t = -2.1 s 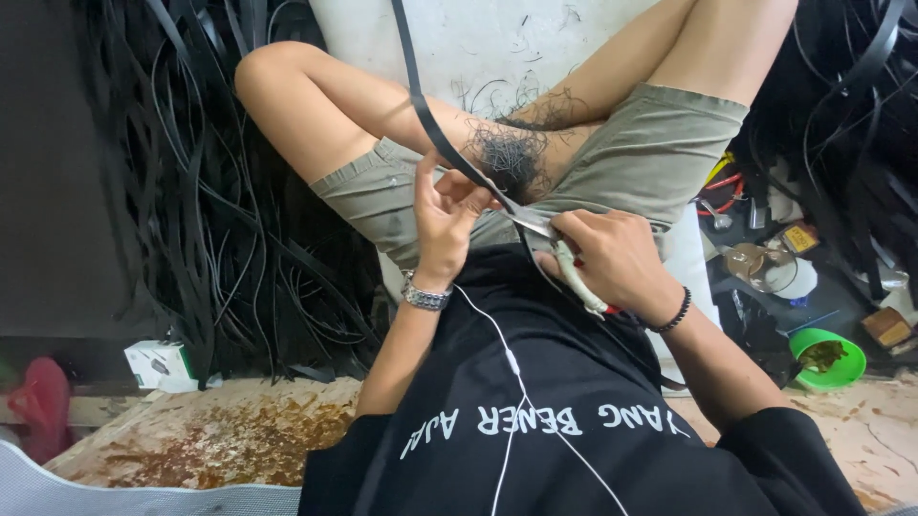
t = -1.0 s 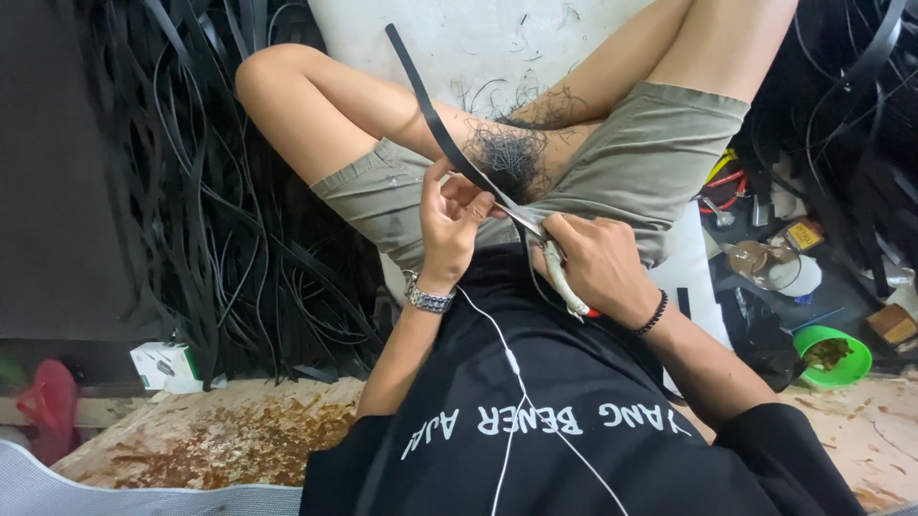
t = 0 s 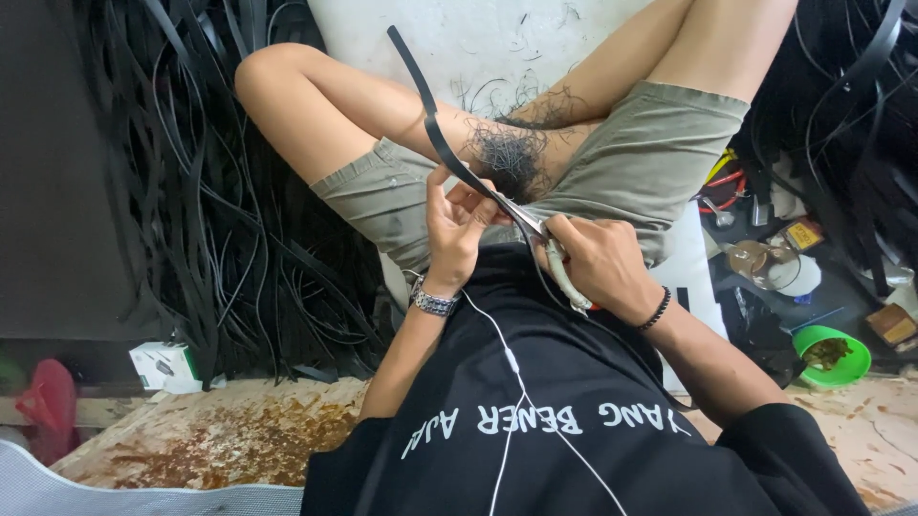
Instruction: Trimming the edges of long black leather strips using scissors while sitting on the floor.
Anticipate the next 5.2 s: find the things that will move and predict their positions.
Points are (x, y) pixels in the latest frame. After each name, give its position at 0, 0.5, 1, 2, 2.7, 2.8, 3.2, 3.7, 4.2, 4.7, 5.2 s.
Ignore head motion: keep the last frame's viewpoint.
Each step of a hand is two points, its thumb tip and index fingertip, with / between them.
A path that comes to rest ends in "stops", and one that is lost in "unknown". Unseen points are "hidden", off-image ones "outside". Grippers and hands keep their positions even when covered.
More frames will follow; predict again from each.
long black leather strip: (459, 168) (470, 170) (484, 170) (473, 166) (468, 165) (462, 165) (460, 162) (467, 165) (478, 170) (496, 172) (476, 173)
left hand: (494, 199)/(464, 159) (503, 208)/(476, 161) (490, 186)/(475, 146) (502, 196)/(475, 152) (464, 165)/(460, 133) (456, 161)/(453, 133) (463, 166)/(451, 137) (490, 192)/(465, 151) (507, 206)/(483, 160) (503, 199)/(490, 158) (489, 183)/(465, 151)
right hand: (542, 242)/(555, 236) (550, 240)/(558, 235) (536, 246)/(551, 241) (550, 236)/(561, 229) (529, 246)/(544, 233) (528, 245)/(541, 234) (524, 242)/(542, 229) (529, 233)/(547, 229) (541, 231)/(550, 227) (532, 231)/(547, 235) (546, 233)/(557, 213)

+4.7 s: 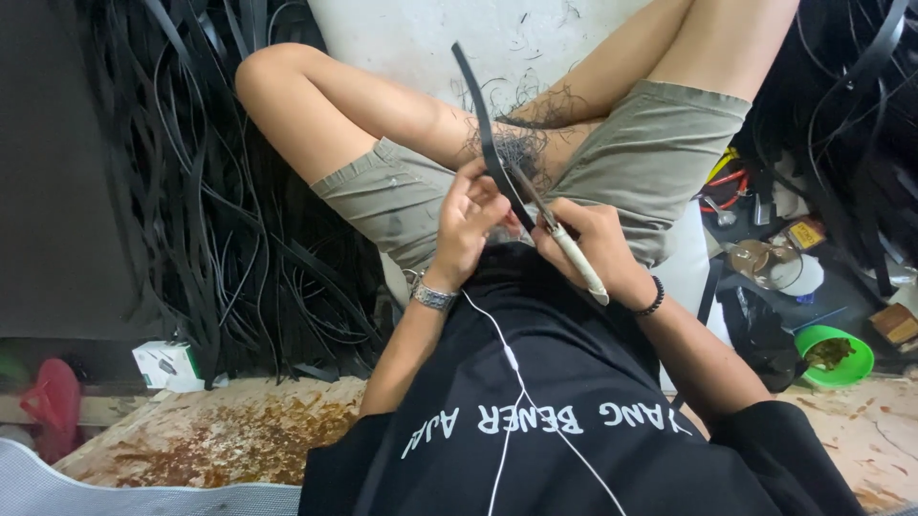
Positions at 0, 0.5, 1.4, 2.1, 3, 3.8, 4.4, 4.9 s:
long black leather strip: (496, 172) (477, 173) (486, 166) (496, 186) (473, 172) (489, 185) (494, 188) (504, 191)
left hand: (504, 199)/(491, 158) (490, 183)/(465, 151) (513, 205)/(500, 165) (481, 173)/(486, 174) (468, 170)/(478, 176) (481, 186)/(490, 188) (500, 199)/(508, 205) (511, 206)/(518, 215)
right hand: (533, 231)/(547, 235) (546, 233)/(557, 213) (567, 229)/(560, 224) (532, 238)/(544, 241) (538, 235)/(549, 222) (549, 230)/(559, 228) (565, 223)/(565, 226) (552, 221)/(568, 220)

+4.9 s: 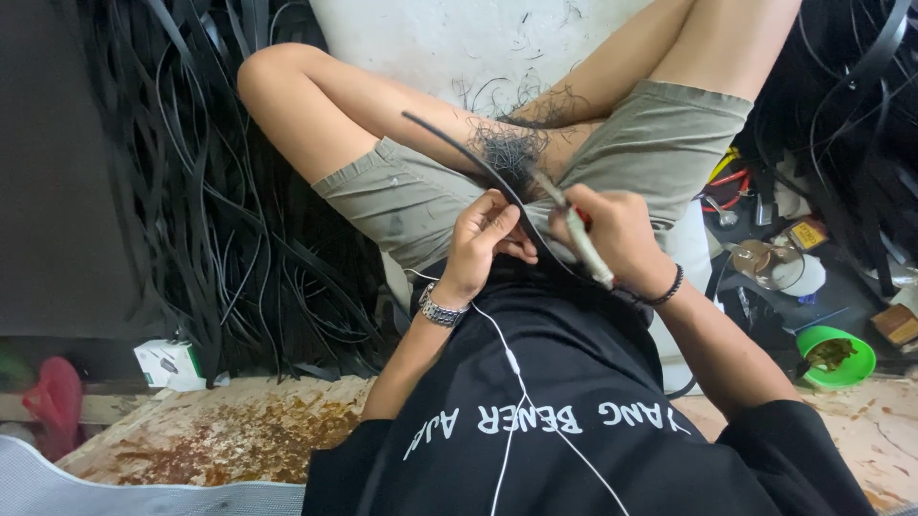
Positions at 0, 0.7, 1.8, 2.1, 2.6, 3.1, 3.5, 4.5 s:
red and white handled scissors: (571, 219) (570, 220) (551, 235) (553, 235) (554, 234) (556, 235) (588, 221) (554, 236)
long black leather strip: (505, 191) (490, 193) (494, 188) (500, 195) (511, 204) (515, 204) (509, 207) (518, 213)
left hand: (513, 206)/(519, 215) (468, 172)/(482, 176) (494, 199)/(505, 198) (495, 201)/(505, 204) (508, 209)/(517, 215) (492, 191)/(501, 195) (450, 171)/(461, 165) (494, 196)/(505, 190)
right hand: (554, 221)/(570, 220) (543, 224)/(553, 219) (556, 222)/(554, 225) (567, 225)/(559, 228) (562, 222)/(563, 225) (533, 237)/(552, 242) (558, 224)/(579, 230) (543, 227)/(559, 226)

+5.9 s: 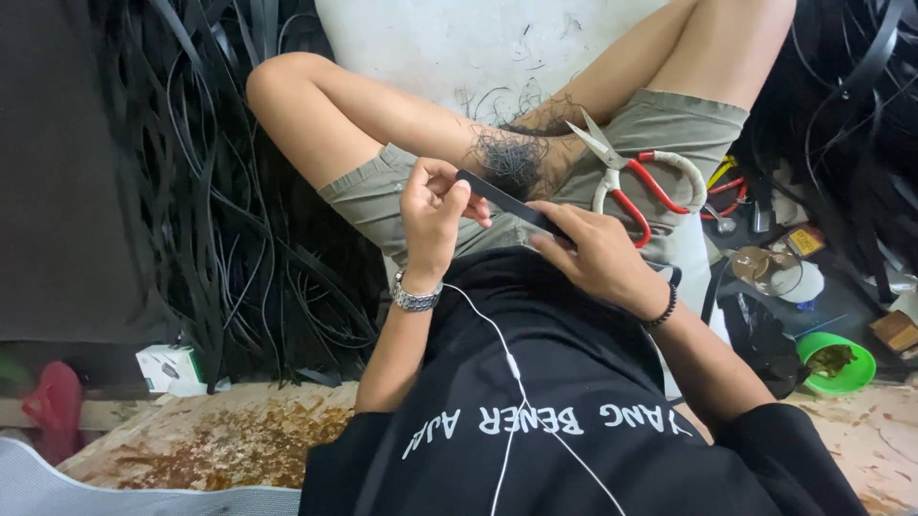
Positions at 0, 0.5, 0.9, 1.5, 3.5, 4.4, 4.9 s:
red and white handled scissors: (631, 172) (631, 172) (631, 172) (631, 172) (631, 172) (592, 183) (564, 212)
long black leather strip: (505, 202) (499, 199) (529, 216) (489, 140) (447, 33) (465, 106) (468, 130)
left hand: (465, 182)/(462, 174) (452, 187)/(466, 190) (499, 250)/(510, 221) (516, 249)/(510, 240) (511, 169)/(505, 163) (508, 172)/(495, 144) (519, 190)/(490, 148)
right hand: (536, 246)/(531, 205) (548, 225)/(525, 231) (553, 192)/(532, 172) (457, 83)/(474, 47) outside (606, 228)/(610, 168) (539, 251)/(554, 205)

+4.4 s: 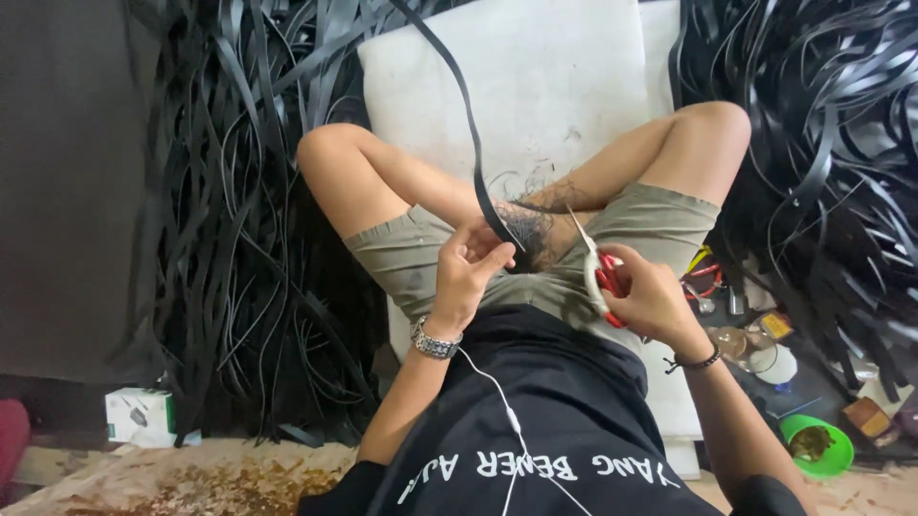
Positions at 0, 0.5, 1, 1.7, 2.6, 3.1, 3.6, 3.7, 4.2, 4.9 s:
red and white handled scissors: (597, 268) (583, 297) (583, 290) (585, 283) (592, 288) (589, 288) stops
long black leather strip: (480, 186) (482, 207) (482, 213) (495, 221) (478, 215) (471, 215) (487, 219) (487, 219) (470, 213) (466, 214)
left hand: (514, 247)/(504, 221) (524, 264)/(499, 224) (523, 269)/(497, 224) (532, 280)/(509, 237) (507, 256)/(492, 224) (505, 261)/(484, 220) (520, 273)/(499, 226) (520, 272)/(499, 226) (501, 254)/(486, 220) (505, 257)/(482, 222)
right hand: (599, 305)/(604, 251) (538, 323)/(555, 281) (540, 311)/(557, 286) (538, 312)/(559, 291) (540, 315)/(560, 297) (541, 316)/(559, 297) (535, 320)/(555, 294) (535, 319)/(555, 294) (533, 323)/(556, 295) (533, 322)/(556, 302)

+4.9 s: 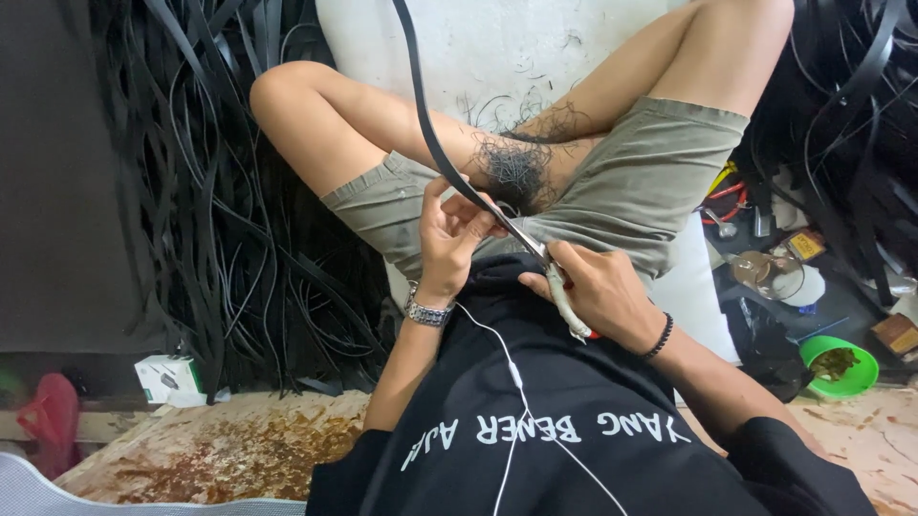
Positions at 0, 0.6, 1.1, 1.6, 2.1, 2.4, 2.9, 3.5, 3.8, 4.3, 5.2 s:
red and white handled scissors: (552, 272) (608, 245) (569, 273) (554, 259) (559, 257) (583, 235) (597, 228) (560, 262) (557, 257) (553, 253) (576, 252)
long black leather strip: (445, 168) (435, 169) (442, 169) (470, 170) (470, 172) (471, 175) (454, 171) (448, 168) (458, 171) (465, 173) (478, 177)
left hand: (491, 213)/(464, 174) (469, 202)/(436, 160) (480, 206)/(447, 165) (508, 221)/(480, 173) (507, 221)/(485, 178) (507, 221)/(485, 178) (492, 205)/(471, 172) (501, 215)/(475, 182) (508, 221)/(482, 183) (518, 227)/(492, 189) (507, 214)/(493, 187)
right hand: (526, 280)/(550, 257) (580, 251)/(586, 251) (544, 275)/(547, 254) (548, 264)/(548, 241) (552, 262)/(554, 238) (554, 241)/(559, 239) (566, 234)/(574, 231) (549, 260)/(560, 250) (551, 256)/(559, 246) (550, 252)/(564, 247) (559, 254)/(569, 249)

